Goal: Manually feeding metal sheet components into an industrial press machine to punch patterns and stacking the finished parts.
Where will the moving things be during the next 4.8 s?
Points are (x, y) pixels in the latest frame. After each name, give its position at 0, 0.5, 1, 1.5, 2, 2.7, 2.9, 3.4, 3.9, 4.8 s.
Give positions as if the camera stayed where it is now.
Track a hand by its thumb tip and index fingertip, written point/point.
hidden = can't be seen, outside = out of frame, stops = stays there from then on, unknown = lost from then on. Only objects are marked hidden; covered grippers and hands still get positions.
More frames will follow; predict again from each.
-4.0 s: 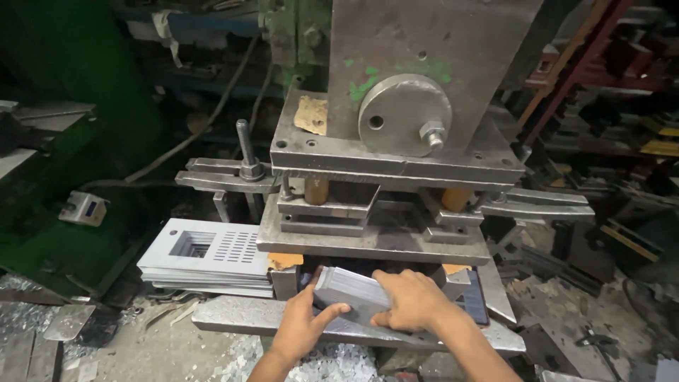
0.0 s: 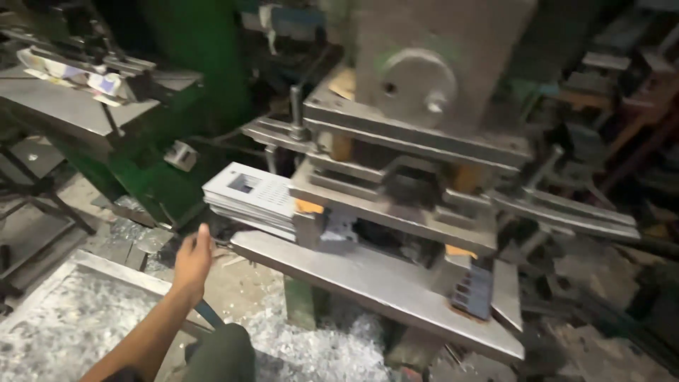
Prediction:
slotted grey metal plate: (253, 192) (275, 197) (246, 236) (311, 172) (304, 162) (302, 162) (302, 161) (301, 158) (299, 159) (285, 283)
left hand: (205, 229)/(211, 235) (208, 193)/(211, 193) (136, 252)/(159, 246) (161, 210)/(179, 206) (129, 235)/(105, 212) stops

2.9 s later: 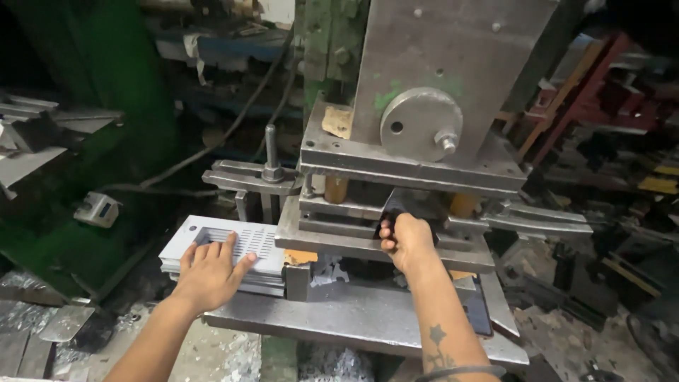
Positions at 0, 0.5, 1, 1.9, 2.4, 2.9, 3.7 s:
slotted grey metal plate: (408, 209) (408, 206) (407, 206) (374, 325) (374, 270) (376, 275) (366, 315)
right hand: (397, 219)/(390, 218) (396, 221)/(390, 218) (396, 215)/(390, 214) (383, 336)/(377, 334) (377, 273)/(372, 272) (380, 281)/(376, 282) (376, 328)/(369, 346)

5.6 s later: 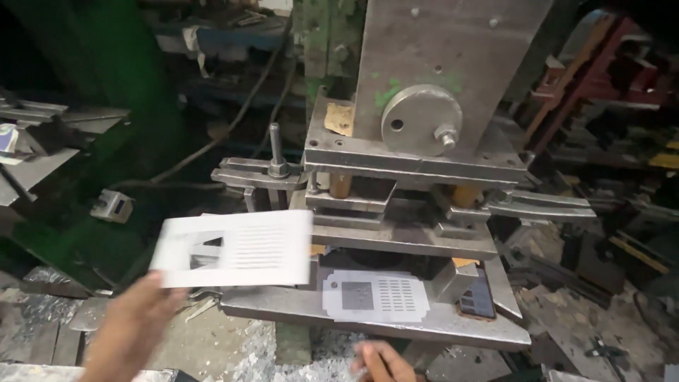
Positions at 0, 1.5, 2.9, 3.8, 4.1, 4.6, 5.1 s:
slotted grey metal plate: (233, 249) (408, 212) (378, 302) (378, 302) (378, 302) (378, 302) hidden
slotted grey metal plate: hidden (219, 252) (406, 222) (412, 207) (412, 205) (414, 209) (389, 289)
slotted grey metal plate: hidden hidden (230, 249) (228, 252) (226, 253) (203, 268) (206, 269)
left hand: (158, 277)/(173, 278) (155, 278)/(169, 287) (331, 241)/(345, 242) (169, 276)/(179, 283) (165, 284)/(173, 290) (146, 308)/(153, 312) (138, 316)/(144, 314)
right hand: (367, 347)/(360, 342) (398, 214)/(395, 214) (401, 230)/(388, 233) (404, 219)/(396, 216) (405, 219)/(398, 215) (407, 212)/(400, 207) (411, 316)/(403, 316)

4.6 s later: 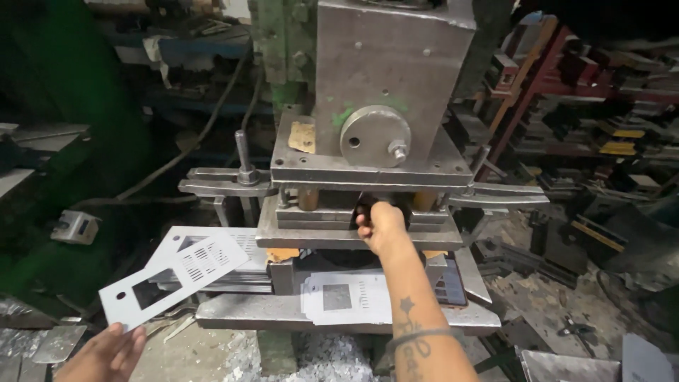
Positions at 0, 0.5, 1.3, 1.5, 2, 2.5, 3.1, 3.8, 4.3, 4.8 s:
slotted grey metal plate: (382, 204) (363, 283) (352, 294) (352, 294) (352, 294) (352, 294) (352, 294) hidden hidden hidden
slotted grey metal plate: (175, 280) (178, 280) (381, 205) (382, 199) (381, 200) (381, 202) (362, 224) (353, 294) stops
slotted grey metal plate: (207, 238) (207, 238) (207, 238) (207, 238) (211, 247) (182, 255) (155, 294) (358, 235) (380, 198) (382, 202)
left hand: (115, 326)/(124, 329) (107, 334)/(114, 332) (290, 254)/(302, 253) (237, 282)/(247, 279) (157, 253)/(144, 257) (112, 287)/(118, 287) (77, 343)/(87, 344) (292, 248)/(303, 248) (221, 273)/(233, 272) (162, 251)/(141, 257)
right hand: (375, 208)/(368, 203) (384, 306)/(377, 307) (374, 213)/(365, 215) (374, 212)/(365, 211) (373, 213)/(366, 211) (372, 212)/(365, 211) (382, 237)/(374, 242) (373, 273)/(362, 267) (378, 209)/(370, 207) (374, 213)/(367, 211)

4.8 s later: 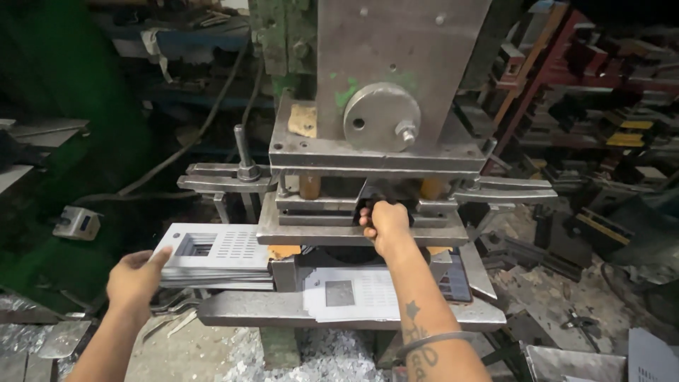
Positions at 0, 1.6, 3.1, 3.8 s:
slotted grey metal plate: (384, 198) (358, 292) stops
slotted grey metal plate: (214, 246) (209, 246) (264, 240) (390, 200)
left hand: (162, 251)/(141, 257) (152, 271)/(149, 281) (182, 273)/(208, 273) (234, 335)/(241, 335)

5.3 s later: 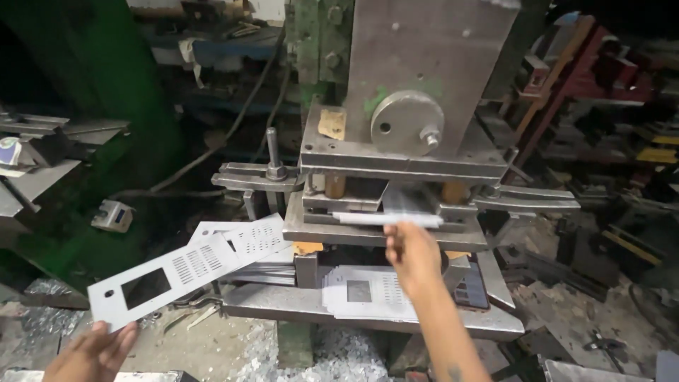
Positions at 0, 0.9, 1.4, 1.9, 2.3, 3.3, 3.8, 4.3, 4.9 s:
slotted grey metal plate: (386, 219) (378, 297) (378, 297) (378, 297) (378, 297) hidden hidden hidden hidden
slotted grey metal plate: (170, 279) (406, 212) (411, 202) (409, 203) (409, 211) (378, 292) stops
slotted grey metal plate: (244, 242) (244, 242) (244, 242) (244, 242) (229, 258) (263, 278) (381, 222) (409, 212) (412, 206)
left hand: (101, 327)/(111, 324) (331, 241)/(345, 246) (194, 354)/(195, 345) (172, 300)/(198, 308) (182, 291)/(191, 292) (188, 315)/(198, 311) (330, 237)/(342, 239) (347, 258)/(356, 260) (173, 291)/(185, 297)
right hand: (402, 224)/(398, 227) (398, 220)/(386, 223) (402, 216)/(395, 213) (398, 217)/(391, 216) (397, 217)/(389, 215) (396, 328)/(385, 339) (396, 233)/(382, 237) (398, 222)/(389, 224) (402, 218)/(394, 214)

